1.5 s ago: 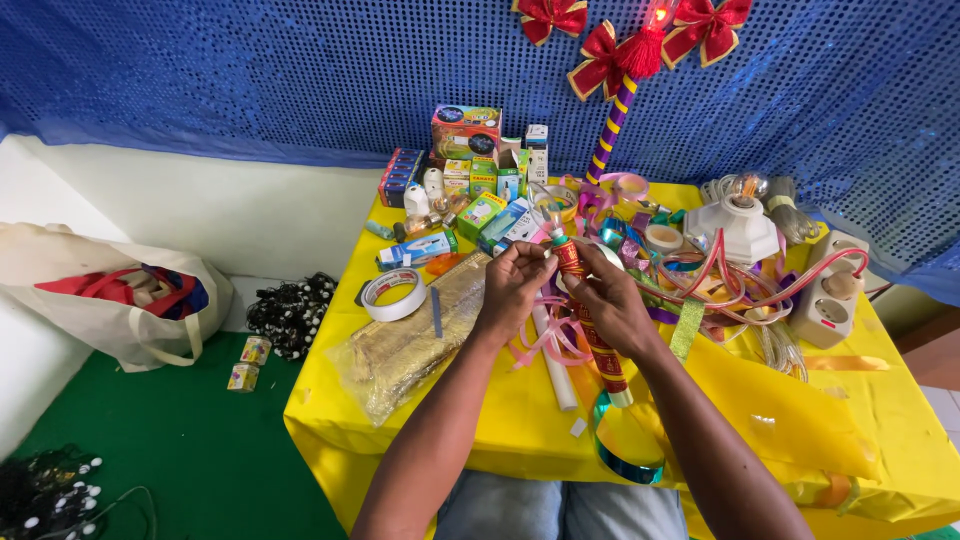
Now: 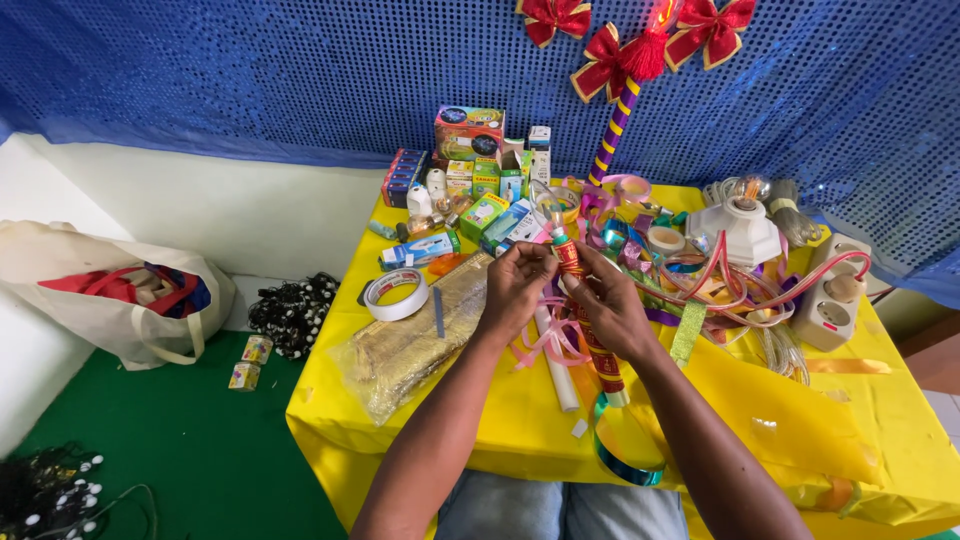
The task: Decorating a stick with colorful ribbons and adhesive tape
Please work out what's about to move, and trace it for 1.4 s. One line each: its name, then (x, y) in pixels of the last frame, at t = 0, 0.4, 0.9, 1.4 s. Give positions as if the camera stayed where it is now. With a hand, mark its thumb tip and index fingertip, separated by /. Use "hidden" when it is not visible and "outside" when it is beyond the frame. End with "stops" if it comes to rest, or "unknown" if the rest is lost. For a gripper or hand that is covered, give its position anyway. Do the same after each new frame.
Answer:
red ribbon-wrapped stick with bulb: (588, 312) (586, 315) (580, 305) (576, 289)
shiny teal ribbon: (618, 463) (618, 463) (612, 450) (623, 421)
left hand: (561, 261)/(552, 254) (558, 254)/(549, 253) (554, 243)/(541, 234) (564, 242)/(554, 224)

